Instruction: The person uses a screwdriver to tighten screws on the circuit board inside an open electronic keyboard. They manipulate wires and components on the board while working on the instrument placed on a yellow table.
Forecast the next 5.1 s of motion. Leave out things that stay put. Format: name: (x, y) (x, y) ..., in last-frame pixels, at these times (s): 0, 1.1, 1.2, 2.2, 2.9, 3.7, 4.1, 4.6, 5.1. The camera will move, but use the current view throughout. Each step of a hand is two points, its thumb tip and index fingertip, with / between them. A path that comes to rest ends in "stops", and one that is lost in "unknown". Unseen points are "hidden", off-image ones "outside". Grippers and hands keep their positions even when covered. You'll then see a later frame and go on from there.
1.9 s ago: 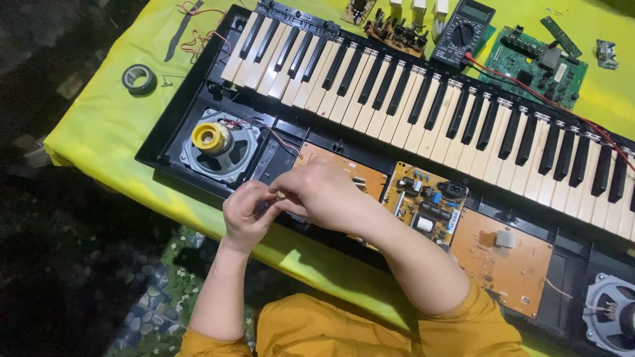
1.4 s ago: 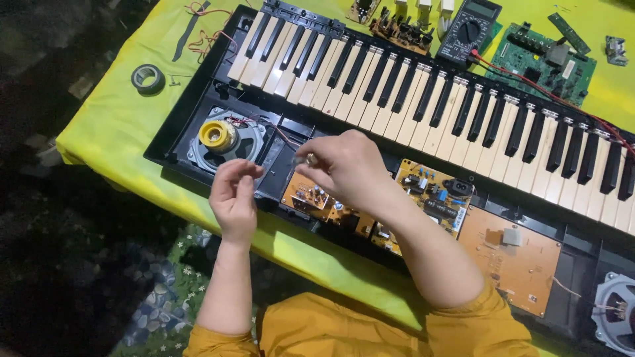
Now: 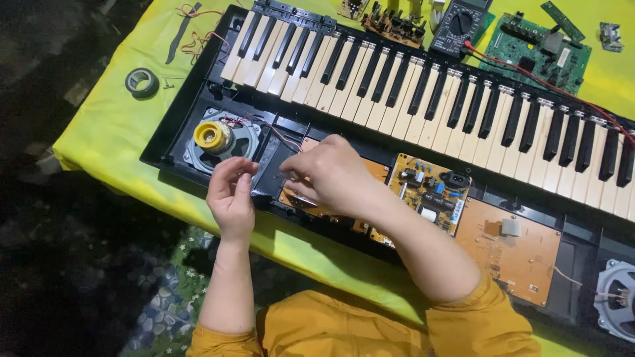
clear-handled screwdriver with brass cap: (292, 177) (367, 168) (367, 167) (364, 168) (363, 169) (365, 172) (365, 171) (363, 169) (363, 166)
left hand: (246, 174)/(244, 158) (321, 165)/(326, 159) (315, 166)/(316, 159) (317, 170)/(317, 162) (320, 176)/(323, 166) (334, 182)/(331, 179) (335, 178)/(331, 178) stops
right hand: (287, 185)/(282, 172) (361, 167)/(361, 162) (365, 167)/(365, 160) (359, 166)/(360, 161) (358, 170)/(358, 163) (362, 170)/(361, 165) (362, 170)/(360, 164) (358, 170)/(357, 163) (348, 166)/(350, 159)

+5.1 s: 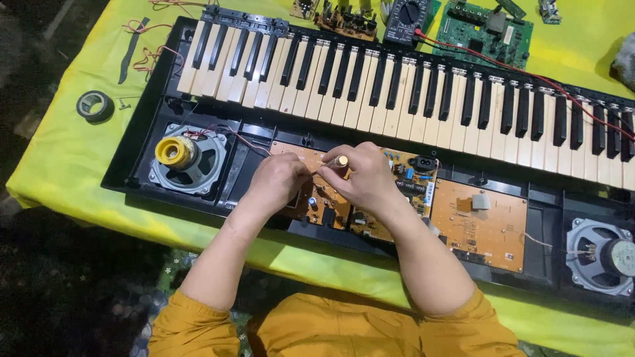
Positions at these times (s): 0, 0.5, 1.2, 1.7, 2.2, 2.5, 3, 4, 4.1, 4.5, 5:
clear-handled screwdriver with brass cap: (335, 164) (330, 164) (327, 167) (320, 164) (316, 168) hidden hidden (314, 167) (313, 167) (316, 169) (311, 172)
left hand: (309, 178)/(306, 181) (308, 178)/(303, 182) (307, 180)/(306, 179) (325, 180)/(325, 172) (329, 180)/(328, 170) (324, 177)/(329, 160) (321, 172)/(328, 158) (324, 170)/(318, 165) (320, 169)/(316, 169) (323, 177)/(324, 165) (317, 181)/(312, 175)
right hand: (320, 166)/(322, 158) (315, 166)/(321, 161) (312, 168)/(322, 165) (305, 178)/(307, 148) (304, 181)/(305, 156) (313, 167)/(311, 154) (316, 165)/(311, 155) (304, 168)/(312, 158) (303, 165)/(315, 160) (308, 173)/(301, 155) (304, 173)/(303, 166)

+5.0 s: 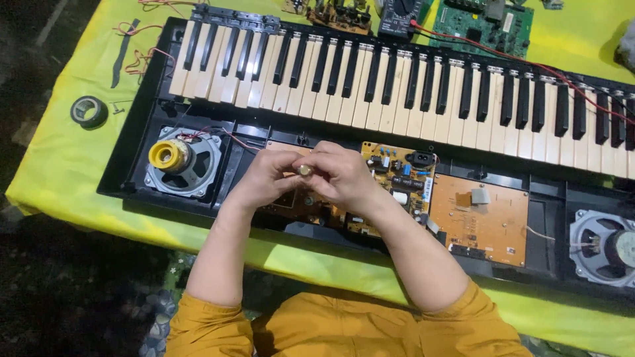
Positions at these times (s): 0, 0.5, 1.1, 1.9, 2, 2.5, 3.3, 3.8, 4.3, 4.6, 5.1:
clear-handled screwdriver with brass cap: (305, 172) (310, 166) (354, 180) (354, 185) (353, 187) (340, 170) (373, 130) (323, 130) (344, 170) (339, 189) (333, 194)
left hand: (311, 181)/(306, 175) (318, 172)/(320, 162) (306, 162)/(310, 156) (304, 165)/(305, 160) (303, 165)/(304, 160) (298, 159)/(301, 154) (245, 171)/(245, 164) (241, 170)/(244, 163) (241, 170)/(244, 164) (240, 169)/(244, 164) (195, 170)/(193, 160)
right hand: (297, 173)/(296, 167) (299, 169)/(300, 160) (345, 182)/(346, 172) (345, 188)/(344, 184) (341, 191)/(343, 186) (330, 176)/(336, 171) (363, 132)/(371, 133) (313, 134)/(313, 126) (334, 175)/(336, 166) (334, 192)/(332, 183) (325, 201)/(326, 189)

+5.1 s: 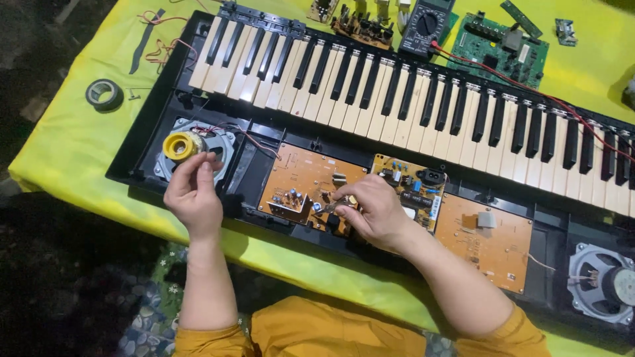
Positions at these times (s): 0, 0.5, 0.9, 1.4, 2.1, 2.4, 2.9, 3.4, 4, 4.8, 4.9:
clear-handled screwdriver with brass cap: (341, 202) (348, 207) (347, 215) (331, 219) (363, 205) (361, 204) (378, 175) (387, 158) (387, 165) (361, 161) (352, 162)
left hand: (206, 164)/(206, 154) (229, 162)/(230, 155) (245, 167)/(248, 162) (254, 169)/(254, 165) (252, 169)/(252, 164) (253, 170)/(252, 164) (254, 174)/(256, 167) (252, 188)/(270, 171) (256, 197)/(273, 173) (121, 178)/(115, 173) (112, 186)/(98, 183)
right hand: (333, 208)/(334, 197) (340, 210)/(341, 202) (338, 220)/(334, 211) (323, 227)/(319, 216) (350, 208)/(357, 208) (347, 208)/(353, 208) (365, 179)/(374, 179) (375, 156)/(383, 160) (369, 166)/(380, 161) (363, 165)/(361, 153) (354, 170)/(349, 153)

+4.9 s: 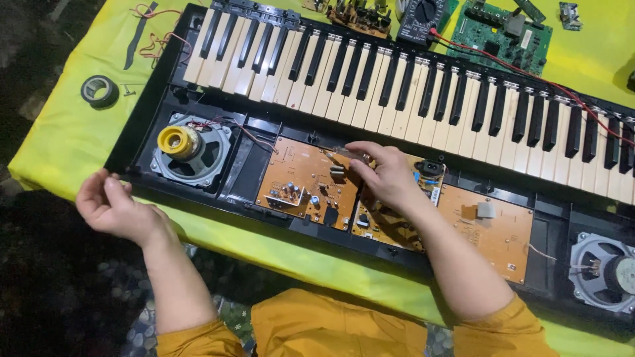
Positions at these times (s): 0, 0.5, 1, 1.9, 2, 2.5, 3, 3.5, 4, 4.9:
clear-handled screwdriver with brass cap: (349, 154) (313, 158) (253, 176) (577, 274) (570, 273) (557, 273) (450, 163) (380, 144) (371, 145) hidden
left hand: (110, 182)/(96, 179) (140, 182)/(120, 179) (146, 184)/(132, 180) (138, 187)/(128, 178) (137, 189)/(128, 179) (134, 190)/(127, 181) (351, 131)/(359, 127) (358, 142)/(366, 140) (359, 161)/(358, 159) (378, 158)/(372, 151)
right hand: (351, 161)/(346, 144) (311, 164)/(307, 153) (243, 185)/(235, 174) (606, 287)/(600, 276) (611, 290)/(600, 283) (596, 285)/(586, 282) (443, 168)/(434, 154) (374, 148)/(373, 140) (375, 150)/(359, 145) (366, 140)/(360, 132)

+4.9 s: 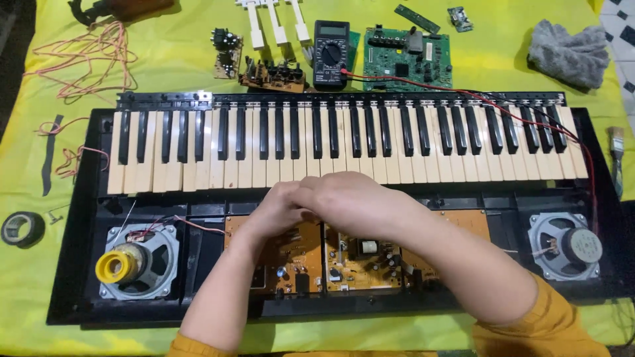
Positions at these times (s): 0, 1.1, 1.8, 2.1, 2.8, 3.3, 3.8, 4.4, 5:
clear-handled screwdriver with brass cap: hidden (308, 207) (541, 250) (478, 239) (363, 213) (369, 214) (349, 217) (341, 213) (331, 213)
left hand: (328, 217)/(321, 209) (310, 222)/(316, 210) (295, 216)/(306, 225) (320, 224)/(319, 216) (316, 219)/(311, 217) (317, 221)/(310, 219) (321, 222)/(313, 218) (312, 219)/(317, 217) (314, 220)/(316, 219)
right hand: (307, 217)/(300, 207) (303, 213)/(297, 200) (564, 247)/(579, 231) (486, 237)/(503, 220) (359, 216)/(359, 201) (366, 214)/(366, 199) (346, 221)/(343, 207) (334, 214)/(333, 201) (321, 216)/(324, 205)

